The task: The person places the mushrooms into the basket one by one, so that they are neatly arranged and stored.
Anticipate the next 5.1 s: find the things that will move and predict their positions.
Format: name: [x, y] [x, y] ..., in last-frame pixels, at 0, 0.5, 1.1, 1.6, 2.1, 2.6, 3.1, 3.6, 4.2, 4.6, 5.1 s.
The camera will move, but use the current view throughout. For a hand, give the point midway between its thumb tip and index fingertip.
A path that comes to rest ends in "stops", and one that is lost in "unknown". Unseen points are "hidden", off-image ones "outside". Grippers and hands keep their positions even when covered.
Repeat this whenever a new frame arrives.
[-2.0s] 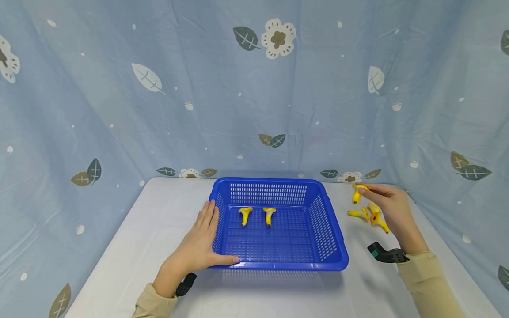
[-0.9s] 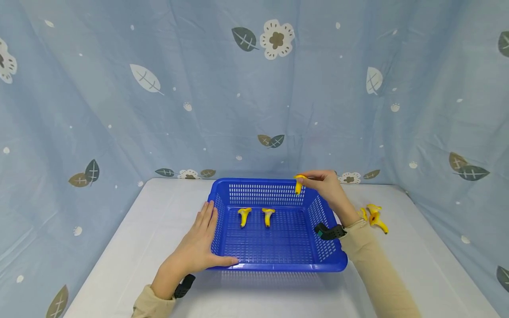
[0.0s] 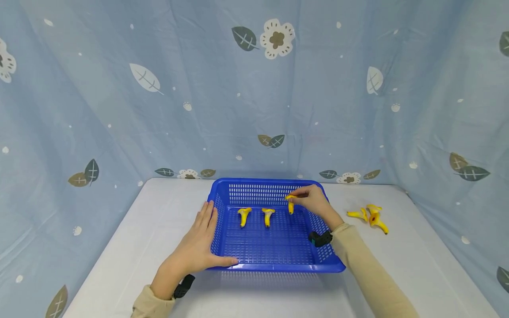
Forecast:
yellow chanterelle mushroom: [291, 204] [291, 213] [291, 217] stops
right hand: [289, 200] [288, 209] [289, 215] [290, 216] [288, 214] [287, 216] [285, 212] [285, 202] [297, 184] [331, 174] [382, 188]

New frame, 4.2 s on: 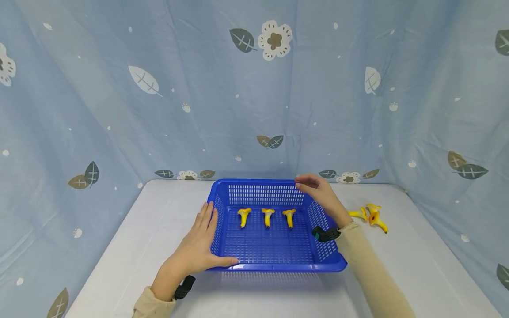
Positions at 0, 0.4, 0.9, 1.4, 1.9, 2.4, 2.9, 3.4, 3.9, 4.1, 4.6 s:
yellow chanterelle mushroom: [379, 223] [379, 223] [379, 223] [379, 223] [375, 219] [375, 222] [376, 224] [374, 228] [371, 229] [370, 226] [365, 215]
right hand: [296, 184] [330, 174] [381, 187] [386, 210] [378, 221] [378, 223] [377, 224] [377, 227] [374, 225] [373, 222] [366, 211]

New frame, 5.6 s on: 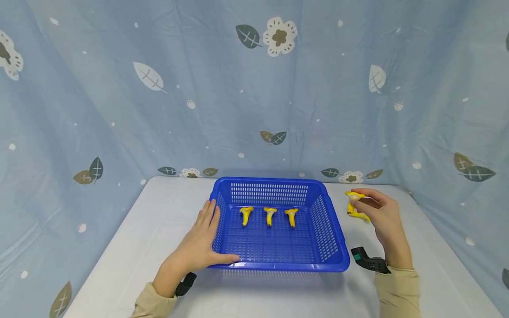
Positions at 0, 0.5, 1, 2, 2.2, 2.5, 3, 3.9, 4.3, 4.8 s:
yellow chanterelle mushroom: [352, 200] [326, 199] [304, 195] [258, 196] [251, 198] [245, 207] [241, 225] [244, 236] stops
right hand: [352, 196] [324, 196] [300, 192] [251, 194] [245, 198] [241, 206] [241, 225] [244, 234] stops

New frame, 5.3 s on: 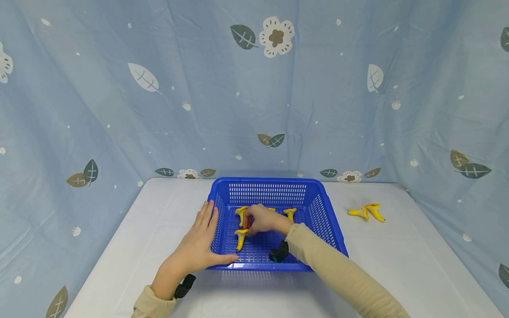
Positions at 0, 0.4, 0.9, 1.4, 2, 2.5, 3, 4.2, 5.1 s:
right hand: [244, 235] [246, 234] [246, 234] [246, 235] [248, 222] [257, 202] [275, 180] [363, 173] [371, 207]

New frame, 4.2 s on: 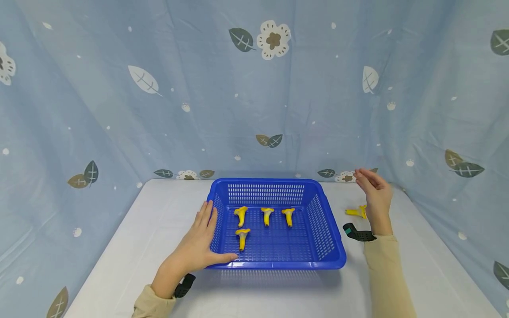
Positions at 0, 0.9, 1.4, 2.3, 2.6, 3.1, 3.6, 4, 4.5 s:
yellow chanterelle mushroom: [356, 212] [356, 212] [355, 211] [354, 214] [353, 214] [352, 212] [358, 205] [357, 200] [348, 189]
right hand: [359, 173] [368, 206] [365, 208] [360, 212] [359, 212] [358, 210] [363, 202] [361, 197] [352, 186]

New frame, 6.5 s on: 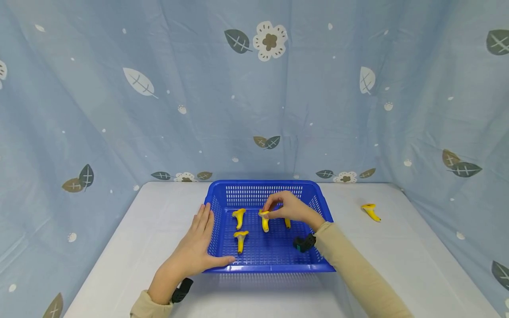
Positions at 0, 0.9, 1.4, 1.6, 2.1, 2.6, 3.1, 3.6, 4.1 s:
yellow chanterelle mushroom: [265, 220] [266, 239] stops
right hand: [262, 217] [263, 236] [262, 239] [262, 241] [263, 240] [262, 235] [264, 221] [282, 190] [330, 172]

